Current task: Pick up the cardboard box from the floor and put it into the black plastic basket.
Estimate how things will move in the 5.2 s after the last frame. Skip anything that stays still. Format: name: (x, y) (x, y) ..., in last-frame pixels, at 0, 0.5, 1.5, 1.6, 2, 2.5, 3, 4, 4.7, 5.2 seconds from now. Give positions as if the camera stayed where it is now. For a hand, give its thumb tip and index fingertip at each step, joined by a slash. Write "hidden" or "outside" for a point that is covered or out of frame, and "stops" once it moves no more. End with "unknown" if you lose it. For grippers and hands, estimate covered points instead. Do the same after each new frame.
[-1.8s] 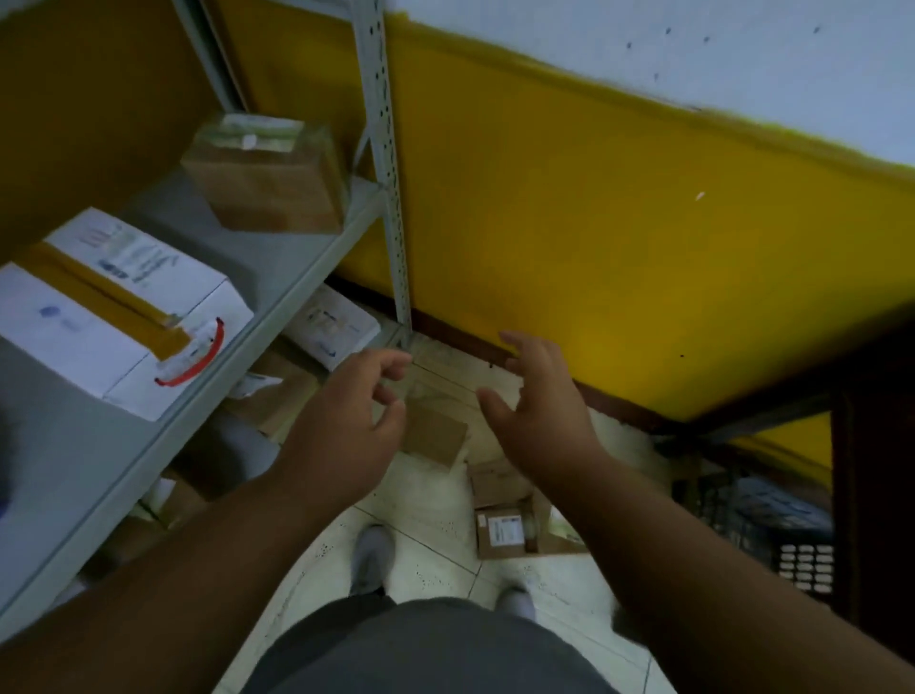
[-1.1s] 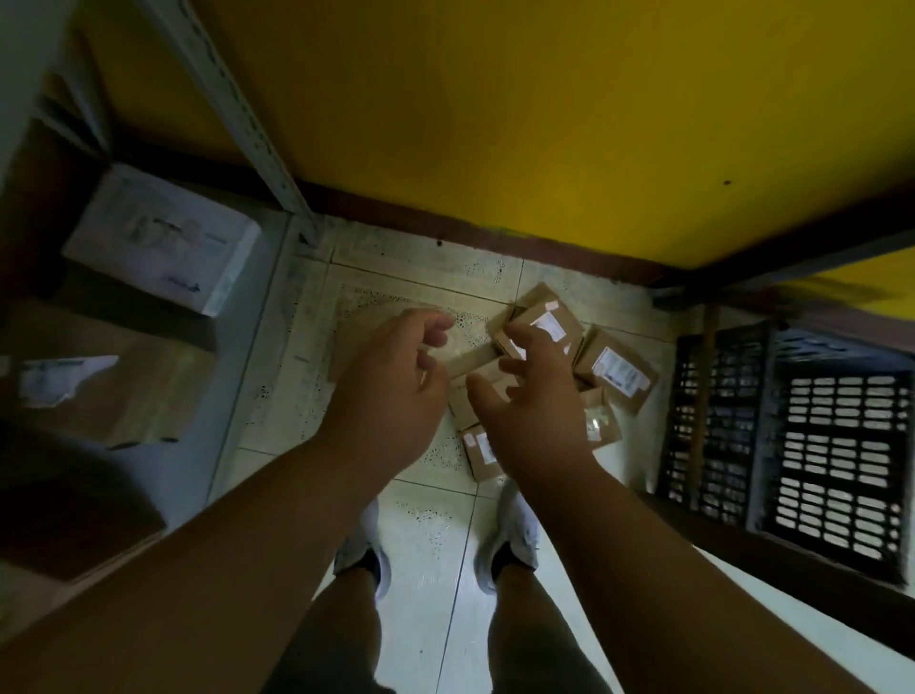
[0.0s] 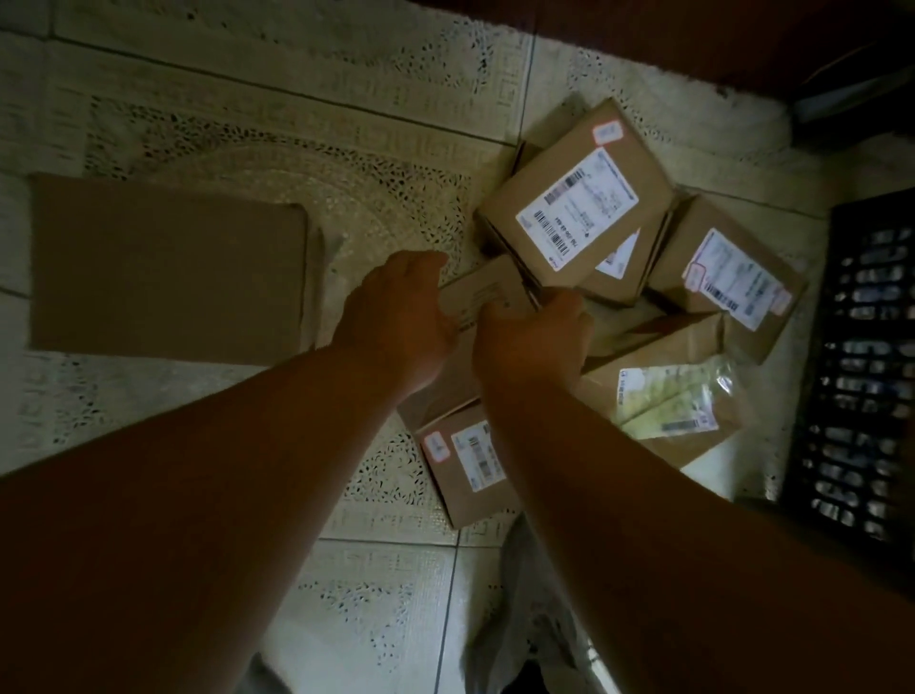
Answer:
flat cardboard box with one red-edged sticker: (576, 203) (568, 197) hidden hidden hidden hidden hidden hidden outside outside
left hand: (446, 314)/(439, 247) (520, 183)/(497, 186) unknown
right hand: (490, 299)/(539, 291) (556, 242)/(581, 243) unknown

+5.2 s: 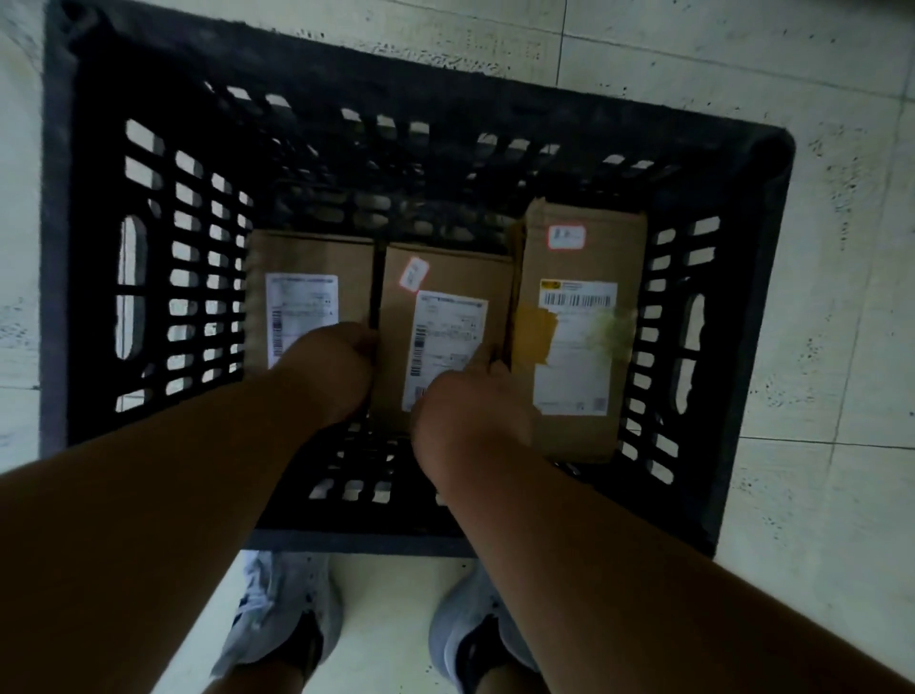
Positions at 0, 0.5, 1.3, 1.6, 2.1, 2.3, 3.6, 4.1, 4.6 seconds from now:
left hand: (362, 369)/(389, 340) (373, 177)/(431, 160) unknown
right hand: (428, 408)/(458, 373) (525, 165)/(519, 144) unknown

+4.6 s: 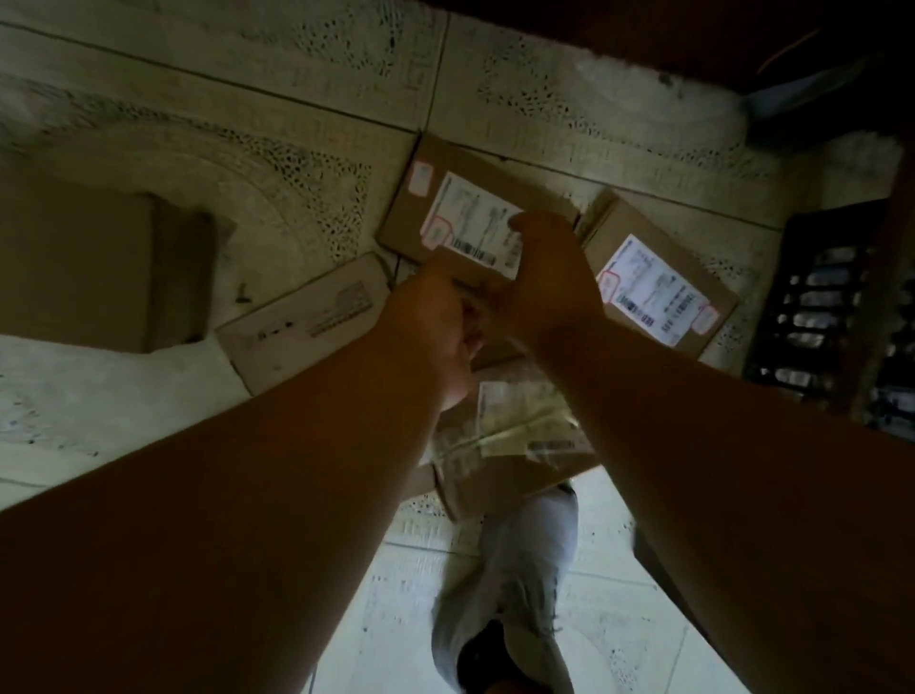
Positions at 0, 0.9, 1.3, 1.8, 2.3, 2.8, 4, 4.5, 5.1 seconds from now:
flat cardboard box with two red-edged stickers close together: (473, 220) (474, 185) hidden hidden hidden hidden hidden hidden hidden
left hand: (462, 255)/(494, 272) (446, 170)/(450, 196) unknown
right hand: (483, 276)/(511, 220) (498, 184)/(533, 188) unknown

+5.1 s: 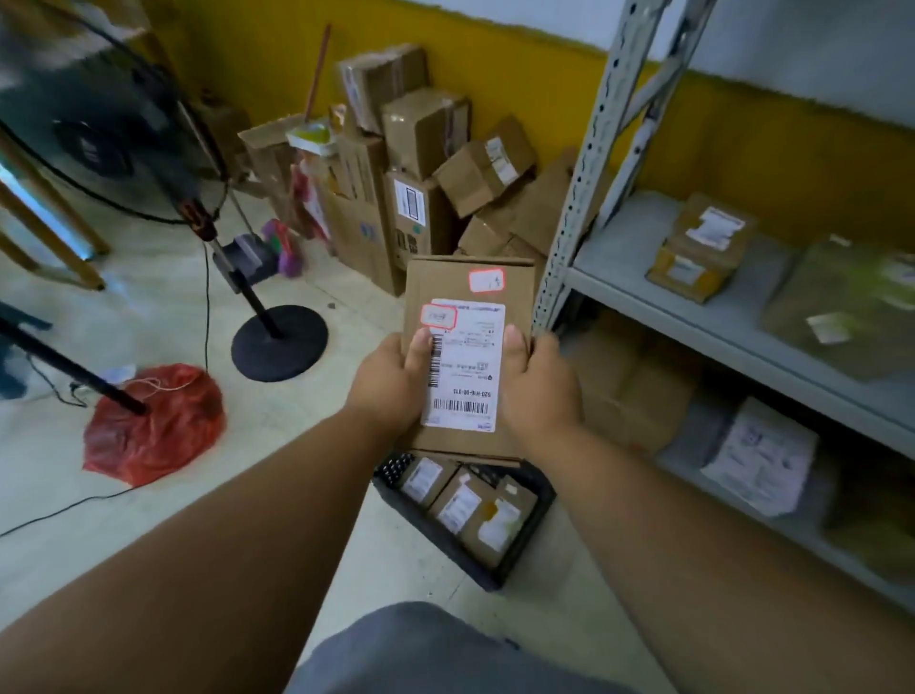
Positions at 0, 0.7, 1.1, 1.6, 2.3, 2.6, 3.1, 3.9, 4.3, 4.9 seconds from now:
flat cardboard box with two red-edged stickers close together: (465, 358) (462, 328) (478, 395) (460, 483) (461, 496) (458, 484) (458, 484) hidden hidden hidden
left hand: (425, 327)/(419, 346) (449, 315)/(452, 303) (456, 392)/(464, 392) (447, 478)/(446, 480) (435, 501)/(438, 498) (454, 469)/(469, 455) (491, 358)/(503, 350) unknown
right hand: (512, 325)/(517, 355) (509, 348)/(508, 357) (506, 406)/(493, 414) (465, 492)/(478, 496) (456, 510)/(462, 512) (473, 480)/(483, 470) (513, 377)/(529, 359) unknown

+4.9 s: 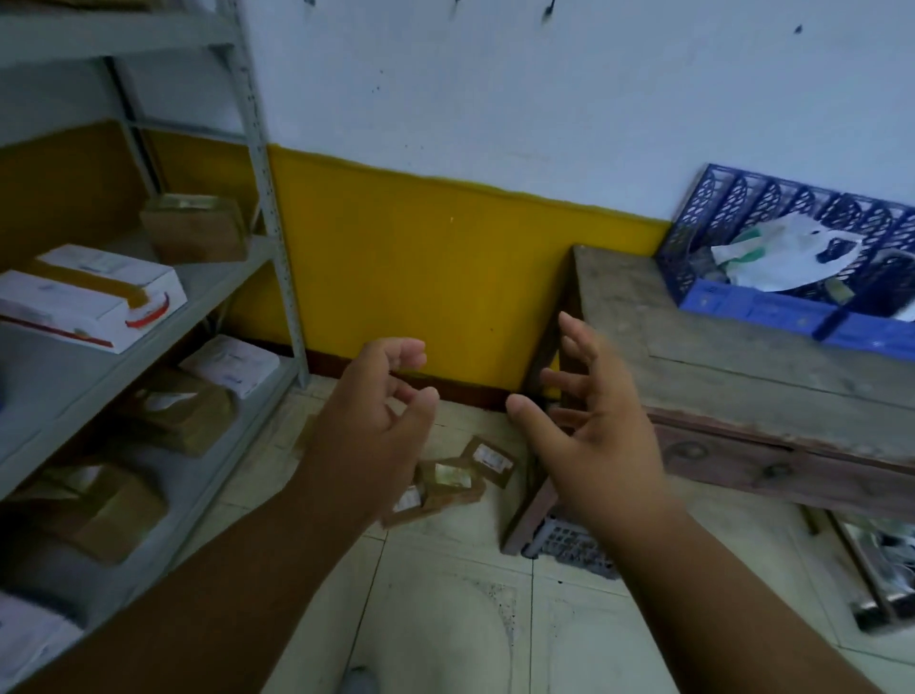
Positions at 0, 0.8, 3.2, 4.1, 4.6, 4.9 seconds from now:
flat cardboard box with red-edged stickers at opposite ends: (490, 459) (490, 459) (445, 343) (404, 141) (408, 114) (356, 87)
left hand: (427, 390)/(424, 347) (442, 249)/(445, 232) (435, 354)/(431, 363) (389, 176)/(397, 189) (379, 145)/(368, 149) (337, 91)/(309, 73)
right hand: (512, 402)/(565, 311) (478, 259)/(515, 207) (463, 332)/(469, 332) (420, 120)/(432, 105) (424, 112)/(436, 77) (367, 88)/(371, 44)

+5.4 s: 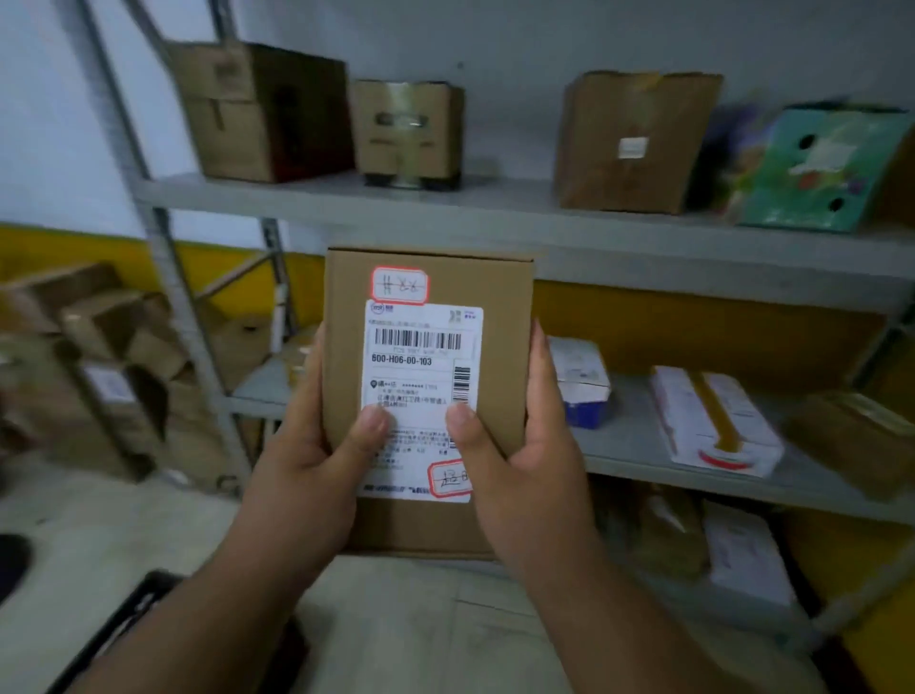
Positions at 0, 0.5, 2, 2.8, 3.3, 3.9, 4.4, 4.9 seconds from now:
flat cardboard box with red-edged stickers at opposite ends: (425, 401) outside (79, 522) (139, 670) (138, 656) hidden hidden hidden
left hand: (383, 413)/(335, 327) outside (39, 515)/(57, 503) (126, 682)/(134, 671) (127, 682)/(143, 672) (18, 494)/(35, 490) outside outside/(11, 677)
right hand: (448, 412)/(541, 317) (22, 422)/(82, 342) (102, 518)/(99, 517) (140, 674)/(151, 677) (135, 674)/(139, 671) (28, 495)/(47, 482) outside outside

